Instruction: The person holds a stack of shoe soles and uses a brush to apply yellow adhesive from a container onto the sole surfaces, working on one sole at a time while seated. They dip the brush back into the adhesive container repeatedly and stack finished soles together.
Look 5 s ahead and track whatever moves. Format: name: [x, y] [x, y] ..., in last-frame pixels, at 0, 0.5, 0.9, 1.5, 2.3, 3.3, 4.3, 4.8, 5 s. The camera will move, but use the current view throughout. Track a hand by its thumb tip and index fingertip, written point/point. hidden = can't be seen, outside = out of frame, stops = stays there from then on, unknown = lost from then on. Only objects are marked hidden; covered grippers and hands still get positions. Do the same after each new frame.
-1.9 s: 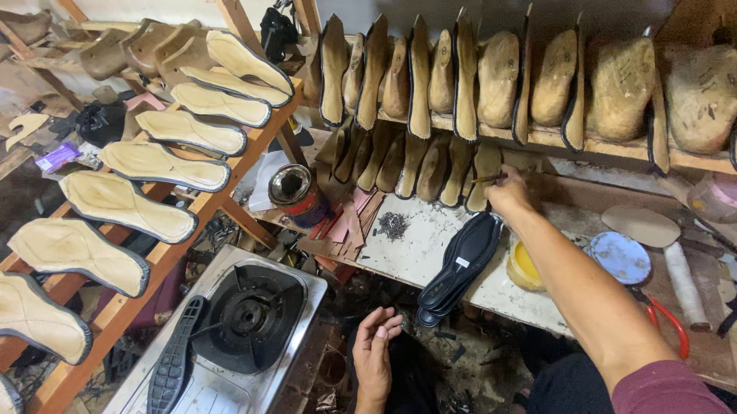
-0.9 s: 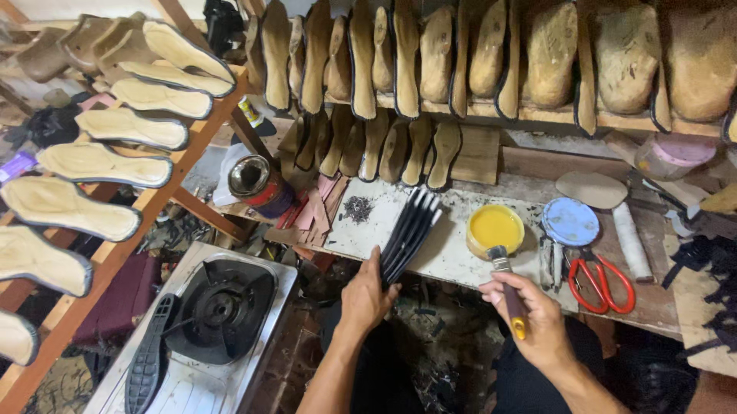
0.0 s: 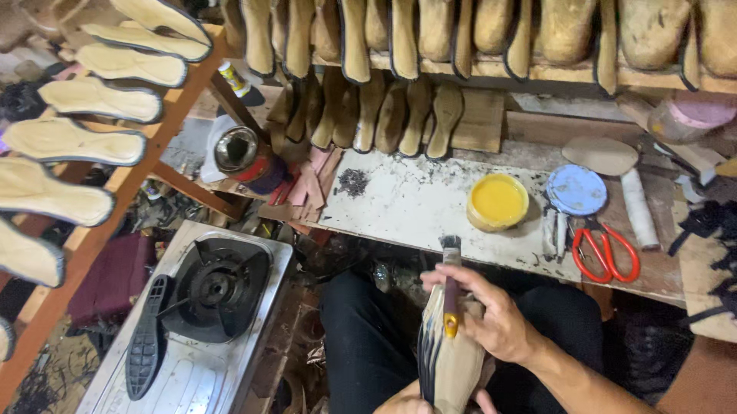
glue brush with brown and yellow handle: [451, 287] [522, 223] [522, 185] [546, 183] [488, 238] [478, 321] [537, 214] [506, 239] [489, 279]
stack of tan, black-edged soles: [450, 345] [415, 328] [402, 315] [395, 314] [434, 309] [396, 270] [414, 295] [427, 298] [427, 292]
tan sole with black edge: [459, 348] [426, 330] [414, 318] [408, 315] [446, 313] [405, 270] [423, 299] [437, 302] [438, 297]
left hand: [420, 405]/[467, 364] [418, 356]/[421, 324] [399, 318]/[406, 302] [392, 322]/[399, 299] [430, 321]/[443, 293] [389, 275]/[401, 259] [401, 302]/[416, 287] [414, 305]/[438, 293] [417, 300]/[436, 284]
right hand: [451, 316]/[441, 262] [502, 233]/[503, 209] [514, 195]/[517, 193] [536, 189]/[542, 192] [469, 255]/[472, 243] [472, 334]/[475, 320] [523, 229]/[517, 227] [492, 252]/[485, 248] [476, 299]/[472, 292]

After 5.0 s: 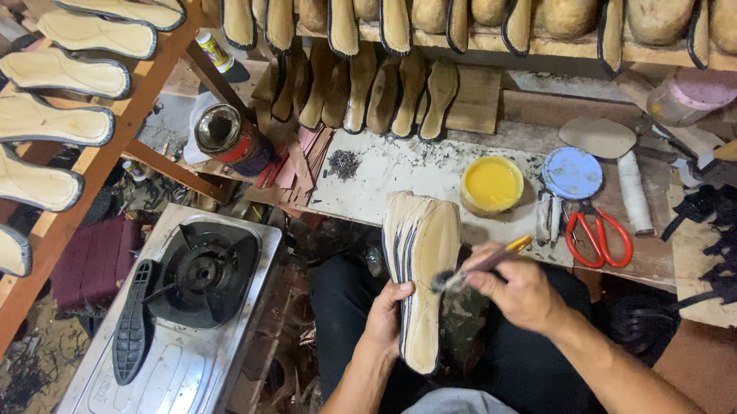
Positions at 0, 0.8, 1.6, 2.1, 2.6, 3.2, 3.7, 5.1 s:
glue brush with brown and yellow handle: [481, 263] [457, 287] [455, 294] [476, 309] [466, 333] [496, 246] [481, 268] [511, 99]
stack of tan, black-edged soles: [419, 276] [415, 265] [397, 250] [392, 250] [384, 240] [419, 278] [415, 279] [329, 277]
tan sole with black edge: [430, 282] [427, 269] [419, 253] [410, 253] [402, 243] [437, 290] [433, 289] [483, 93]
left hand: [409, 285]/[428, 268] [407, 274]/[426, 261] [403, 259]/[396, 235] [395, 257]/[393, 234] [383, 250]/[383, 227] [414, 303]/[420, 258] [412, 305]/[419, 263] [340, 290]/[333, 268]
right hand: [468, 284]/[464, 277] [447, 305]/[446, 297] [438, 307]/[438, 295] [457, 320]/[453, 306] [452, 335]/[449, 318] [472, 252]/[476, 240] [464, 274]/[466, 259] [500, 119]/[511, 85]

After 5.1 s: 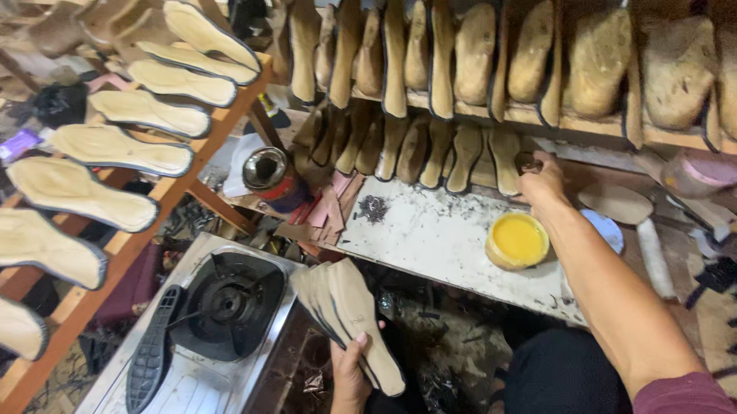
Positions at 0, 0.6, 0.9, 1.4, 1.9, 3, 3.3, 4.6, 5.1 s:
glue brush with brown and yellow handle: [531, 166] [525, 177] [547, 218] [562, 230] [522, 266] [464, 384] [489, 368] [538, 276] [505, 312]
stack of tan, black-edged soles: [350, 322] [353, 323] [362, 328] [392, 338] [445, 344] [427, 305] [403, 297] [444, 337] [441, 326]
tan sole with black edge: [363, 324] [365, 325] [373, 333] [403, 343] [457, 354] [438, 309] [415, 302] [453, 349] [454, 339]
left hand: [362, 336]/[354, 313] [363, 332]/[365, 311] [380, 344]/[378, 318] [396, 351]/[402, 327] [447, 365]/[450, 329] [427, 318]/[431, 290] [402, 309]/[406, 279] [430, 354]/[445, 324] [434, 340]/[448, 313]
right hand: [521, 183]/[530, 153] [518, 174]/[517, 164] [542, 225]/[540, 222] [556, 239]/[557, 233] [505, 286]/[502, 272] [461, 401]/[461, 383] [488, 381]/[488, 372] [515, 285]/[519, 275] [490, 332]/[490, 320]

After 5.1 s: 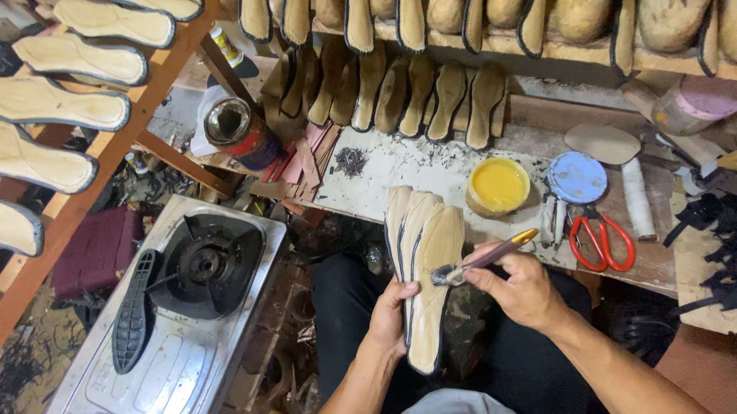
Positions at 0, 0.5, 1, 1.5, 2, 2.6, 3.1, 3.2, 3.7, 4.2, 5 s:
glue brush with brown and yellow handle: [485, 256] [484, 267] [451, 324] [457, 358] [465, 295] [523, 240] [535, 238] [527, 251] [498, 284] [499, 275] [556, 179]
stack of tan, black-edged soles: [421, 274] [408, 258] [397, 243] [396, 239] [408, 241] [434, 278] [422, 276] [416, 274] [414, 269] [363, 242] [334, 254]
tan sole with black edge: [434, 285] [422, 265] [415, 247] [415, 244] [429, 252] [451, 295] [437, 293] [433, 288] [429, 279] [388, 247] [517, 133]
left hand: [414, 287]/[429, 261] [403, 270]/[411, 244] [400, 251]/[396, 226] [400, 245]/[394, 214] [415, 260]/[408, 224] [429, 303]/[442, 261] [412, 303]/[426, 263] [407, 296]/[424, 257] [407, 285]/[420, 249] [376, 265]/[365, 233] [351, 268]/[340, 240]
right hand: [469, 277]/[470, 266] [461, 292]/[459, 281] [441, 328]/[438, 316] [459, 347]/[446, 337] [443, 302]/[448, 285] [490, 241]/[498, 230] [494, 250]/[494, 239] [492, 255]/[496, 242] [473, 292]/[474, 275] [484, 283]/[478, 263] [538, 198]/[562, 157]

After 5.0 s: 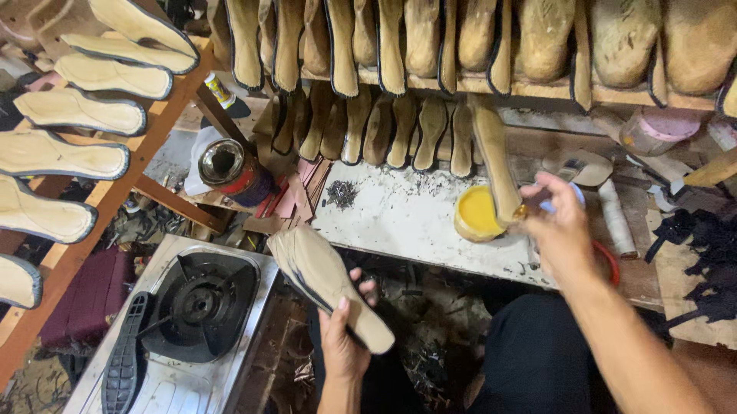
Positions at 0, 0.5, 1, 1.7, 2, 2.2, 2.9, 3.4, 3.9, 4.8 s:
glue brush with brown and yellow handle: [536, 201] [525, 154] [515, 154] [500, 190] [518, 186] [531, 191] [491, 231] [453, 288] [440, 358] [517, 194]
stack of tan, black-edged soles: [328, 285] [331, 311] [333, 309] [360, 307] [359, 314] [371, 314] [426, 318] [422, 300] [398, 284] [390, 306]
tan sole with black edge: [495, 161] [502, 137] [496, 140] stops
tan sole with black edge: [335, 287] [338, 313] [341, 311] [367, 310] [367, 317] [377, 316] [432, 322] [428, 303] [403, 283] [395, 307]
left hand: [345, 299]/[333, 271] [342, 319]/[339, 303] [345, 316]/[342, 298] [355, 309]/[364, 291] [350, 316]/[365, 299] [364, 320]/[376, 297] [419, 336]/[432, 300] [396, 297]/[439, 298] [394, 292]/[403, 264] [383, 317]/[394, 288]
right hand: [521, 220]/[539, 181] [506, 164]/[528, 137] [499, 170]/[514, 140] [490, 198]/[494, 200] [514, 196]/[519, 198] [520, 196]/[523, 200] [467, 246]/[472, 235] [444, 307]/[444, 301] [438, 370]/[436, 353] [502, 207]/[509, 202]

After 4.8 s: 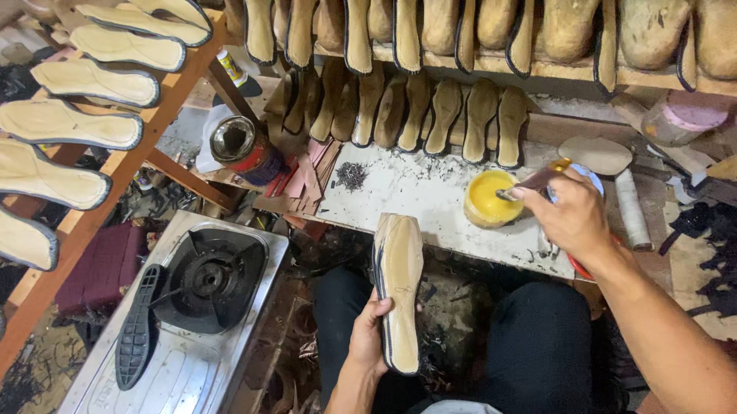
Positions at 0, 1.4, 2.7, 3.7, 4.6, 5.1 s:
glue brush with brown and yellow handle: [533, 181] [463, 306] [487, 289] [474, 324] [473, 273] [584, 165]
stack of tan, black-edged soles: [397, 290] [420, 271] [413, 255] [392, 248] [389, 253] [374, 271]
tan sole with black edge: [402, 291] [424, 274] [421, 257] [402, 247] [414, 250] [547, 144]
left hand: [390, 300]/[401, 272] [406, 287]/[419, 262] [409, 271]/[412, 239] [391, 266]/[391, 231] [395, 265]/[383, 237] [371, 280]/[368, 254]
right hand: [517, 194]/[523, 189] [455, 324]/[453, 309] [465, 309]/[463, 293] [458, 334]/[459, 318] [462, 304]/[463, 257] [572, 187]/[590, 150]

